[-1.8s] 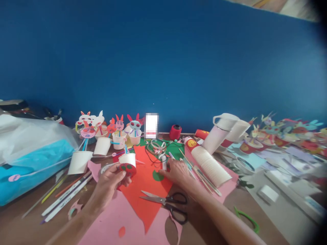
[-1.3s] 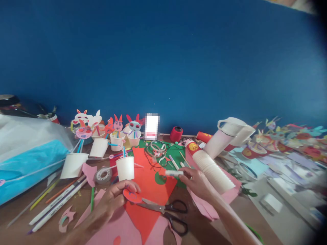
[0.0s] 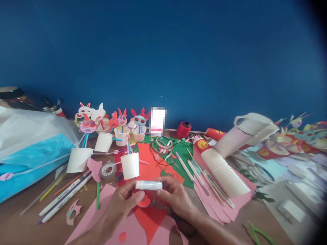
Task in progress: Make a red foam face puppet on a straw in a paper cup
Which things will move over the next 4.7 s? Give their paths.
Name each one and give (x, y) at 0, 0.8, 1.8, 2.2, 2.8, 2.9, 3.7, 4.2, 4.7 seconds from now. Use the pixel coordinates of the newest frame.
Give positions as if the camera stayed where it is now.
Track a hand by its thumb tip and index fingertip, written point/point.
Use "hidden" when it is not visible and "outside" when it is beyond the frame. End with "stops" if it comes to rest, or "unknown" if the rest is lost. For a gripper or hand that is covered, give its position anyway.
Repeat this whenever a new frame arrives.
red foam face with green eyes: (143, 199) (142, 204) stops
white glue stick: (149, 185) (144, 193) stops
left hand: (145, 191)/(148, 185) (145, 194)/(148, 195) (144, 195)/(149, 196) (143, 193)/(147, 191) (145, 197)/(150, 197) (145, 197)/(150, 196) (144, 196)/(148, 193) (143, 196)/(146, 196) (146, 199)/(148, 195)
right hand: (157, 193)/(155, 184) (158, 194)/(158, 215) (158, 193)/(156, 217) (153, 202)/(154, 207) (158, 195)/(156, 215) (160, 192)/(156, 214) (154, 201)/(155, 211) (154, 199)/(154, 205) (154, 199)/(153, 196)

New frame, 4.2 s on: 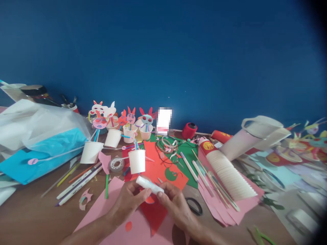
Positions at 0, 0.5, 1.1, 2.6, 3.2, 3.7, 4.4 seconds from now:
red foam face with green eyes: (149, 197) (149, 197) (145, 188) (144, 192) (148, 194) (144, 195) (145, 198)
white glue stick: (150, 186) (151, 186) (171, 173) (179, 176) (176, 178) (168, 196) (164, 202)
left hand: (150, 188)/(152, 189) (152, 191)/(154, 188) (150, 185)/(148, 172) (140, 204)/(144, 198) (152, 192)/(154, 191) (152, 189)/(150, 194) (152, 189)/(146, 200)
right hand: (159, 192)/(159, 198) (160, 191)/(159, 189) (179, 173)/(179, 172) (181, 171)/(179, 172) (176, 180)/(175, 175) (165, 202)/(160, 192) (164, 207)/(154, 194)

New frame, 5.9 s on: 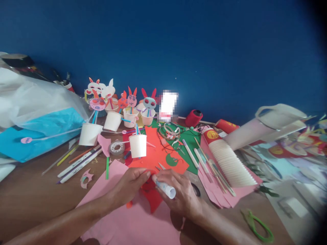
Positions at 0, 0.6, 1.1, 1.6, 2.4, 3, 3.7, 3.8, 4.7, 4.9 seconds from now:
left hand: (152, 172)/(147, 185) (149, 169)/(140, 181) (153, 172)/(148, 186) (150, 170)/(143, 181) (151, 171)/(144, 184) (152, 171)/(146, 184) (153, 171)/(146, 184) (151, 170)/(143, 182) (152, 172)/(149, 186) (150, 170)/(144, 182)

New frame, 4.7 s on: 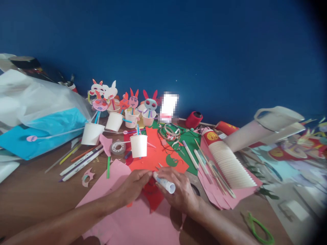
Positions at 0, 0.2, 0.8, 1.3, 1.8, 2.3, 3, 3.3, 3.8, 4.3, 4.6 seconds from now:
red foam face with green eyes: (150, 185) (150, 182) (150, 182) (150, 181) (145, 171) (146, 164) (152, 169) (166, 164) (167, 153) stops
white glue stick: (165, 182) (163, 187) (163, 186) (162, 185) (179, 159) (173, 156) (161, 164) (169, 159) (164, 155) stops
left hand: (153, 171)/(149, 185) (151, 170)/(145, 182) (153, 169)/(148, 182) (153, 169)/(148, 182) (146, 161)/(148, 171) (147, 160)/(152, 159) (161, 171)/(168, 165) (171, 162)/(178, 162) (171, 155)/(172, 154) (169, 154)/(171, 153) (167, 153)/(170, 152)
right hand: (160, 185)/(156, 178) (159, 188)/(155, 181) (158, 187)/(154, 180) (159, 186)/(154, 181) (177, 161)/(175, 160) (177, 158)/(175, 157) (165, 172)/(166, 167) (177, 166)/(171, 168) (173, 159)/(166, 170) (173, 159)/(163, 172) (175, 158)/(162, 170)

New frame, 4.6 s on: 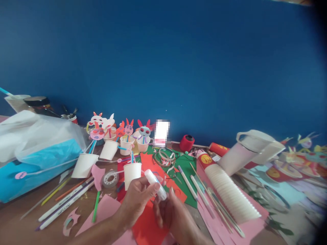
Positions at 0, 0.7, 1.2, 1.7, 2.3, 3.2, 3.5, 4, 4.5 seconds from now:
red foam face with green eyes: (158, 182) (158, 185) (157, 184) (158, 186) (158, 187) (141, 172) (145, 210) (139, 194) (135, 194)
white glue stick: (156, 184) (157, 185) (156, 186) (158, 189) (158, 189) (172, 176) (151, 200) (135, 205) (138, 205)
clear glue stick cap: hidden hidden hidden hidden hidden hidden hidden (169, 174) (160, 172)
left hand: (160, 183)/(164, 181) (161, 186)/(165, 183) (162, 185)/(165, 183) (162, 186)/(165, 184) (163, 188)/(166, 186) (141, 177)/(147, 177) (156, 209)/(158, 191) (144, 205)/(144, 200) (141, 212)/(142, 209)
right hand: (169, 188)/(156, 204) (165, 197)/(162, 195) (167, 191)/(159, 197) (168, 188)/(158, 200) (167, 192)/(162, 203) (179, 182)/(177, 182) (157, 211)/(152, 205) (169, 173)/(166, 176) (160, 175)/(158, 172)

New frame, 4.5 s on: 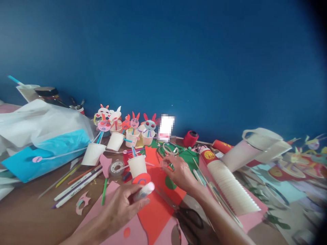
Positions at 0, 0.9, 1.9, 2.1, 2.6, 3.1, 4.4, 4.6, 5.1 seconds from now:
red foam face with green eyes: (142, 182) hidden (150, 188) (152, 193) (161, 179) (154, 188) (179, 162) (178, 165) (167, 173)
white glue stick: (144, 191) (148, 200) (174, 189) (174, 189) (174, 189) (174, 189) (174, 189) (174, 189) hidden
clear glue stick cap: (164, 164) (158, 196) hidden hidden hidden hidden hidden hidden hidden
white paper cup with blue straw: (137, 166) (137, 166) (137, 166) (137, 166) (137, 166) (137, 166) (167, 222) (170, 231) outside
right hand: (164, 166)/(163, 164) (164, 200)/(158, 199) (178, 181)/(172, 178) (166, 194)/(161, 192) (170, 182)/(171, 184) (163, 190)/(165, 189) (187, 164)/(183, 168) (185, 166)/(182, 170) (175, 177)/(175, 181)

